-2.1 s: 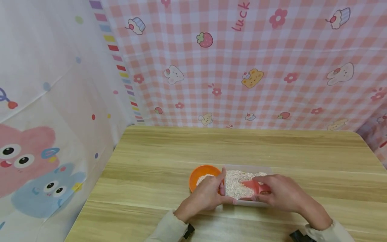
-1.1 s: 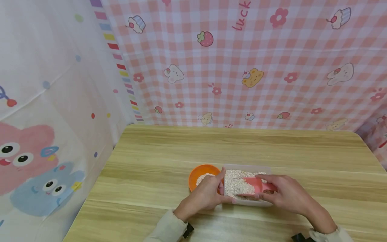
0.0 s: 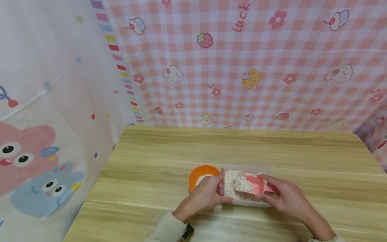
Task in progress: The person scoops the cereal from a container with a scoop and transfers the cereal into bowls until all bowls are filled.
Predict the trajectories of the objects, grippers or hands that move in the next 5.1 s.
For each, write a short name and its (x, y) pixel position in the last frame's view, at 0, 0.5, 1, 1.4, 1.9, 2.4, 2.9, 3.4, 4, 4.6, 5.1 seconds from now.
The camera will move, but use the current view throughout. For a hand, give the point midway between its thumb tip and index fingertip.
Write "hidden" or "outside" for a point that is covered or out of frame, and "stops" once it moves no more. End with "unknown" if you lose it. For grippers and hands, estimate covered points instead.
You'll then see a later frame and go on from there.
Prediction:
left hand: (227, 180) (226, 179) (213, 172) (201, 170) (199, 174) (201, 177) stops

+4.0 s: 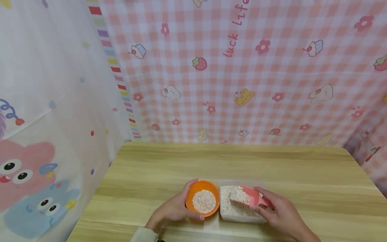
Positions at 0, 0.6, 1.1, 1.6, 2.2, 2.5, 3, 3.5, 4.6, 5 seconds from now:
pink plastic scoop: (249, 197) (251, 193) (250, 191) (247, 188) (229, 190) (224, 189) (220, 191) (218, 192) (210, 194) (210, 194)
right hand: (250, 194) (251, 191) (251, 190) (248, 187) (230, 187) (224, 187) (218, 187) (216, 188) (209, 192) (207, 191)

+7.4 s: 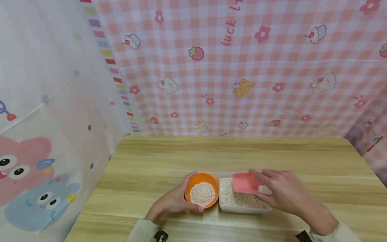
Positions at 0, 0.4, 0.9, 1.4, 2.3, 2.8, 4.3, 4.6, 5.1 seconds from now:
pink plastic scoop: (247, 183) (254, 183) (256, 185) (257, 185) (251, 187) (249, 192) (246, 193) (247, 193) (249, 192)
left hand: (200, 185) (199, 185) (203, 176) (218, 184) (223, 186) stops
right hand: (245, 180) (254, 182) (254, 182) (255, 183) (246, 184) (244, 189) (240, 192) (242, 190) (245, 188)

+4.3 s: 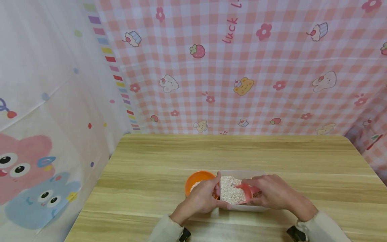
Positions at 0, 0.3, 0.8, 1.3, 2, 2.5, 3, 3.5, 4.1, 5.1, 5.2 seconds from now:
pink plastic scoop: (247, 192) (248, 191) (250, 190) (250, 189) (250, 186) stops
left hand: (223, 184) (223, 184) (223, 184) (223, 184) (223, 184) (223, 184) (216, 179) (204, 175) (197, 179) unknown
right hand: (241, 190) (243, 188) (246, 187) (247, 187) (249, 183) stops

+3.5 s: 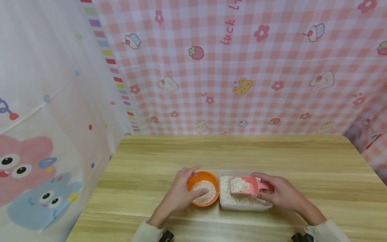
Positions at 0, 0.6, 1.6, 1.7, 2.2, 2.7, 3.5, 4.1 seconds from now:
pink plastic scoop: (249, 186) (249, 185) (249, 185) (249, 184) (249, 180) (236, 178) (216, 180) (210, 181)
left hand: (204, 175) (197, 179) unknown
right hand: (248, 182) (248, 182) (248, 182) (248, 182) (249, 178) (237, 176) (215, 177) (209, 177)

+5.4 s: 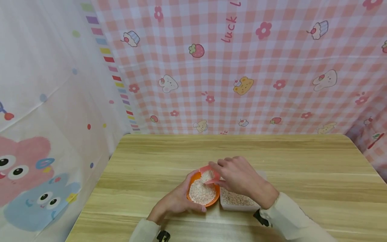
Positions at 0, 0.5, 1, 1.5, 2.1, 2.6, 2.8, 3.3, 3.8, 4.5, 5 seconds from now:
pink plastic scoop: (210, 175) (211, 174) (213, 175) (218, 176) (235, 175) (248, 179) (252, 180) (256, 184) (258, 184) (256, 188) (254, 190)
left hand: (202, 184) (201, 184) (201, 184) (201, 184) (201, 184) (201, 184) (200, 182) (203, 175) (215, 179) (224, 185) (225, 184)
right hand: (208, 172) (209, 171) (212, 171) (217, 174) (235, 173) (250, 177) (253, 179) (257, 181) (256, 181) (253, 186) (251, 188)

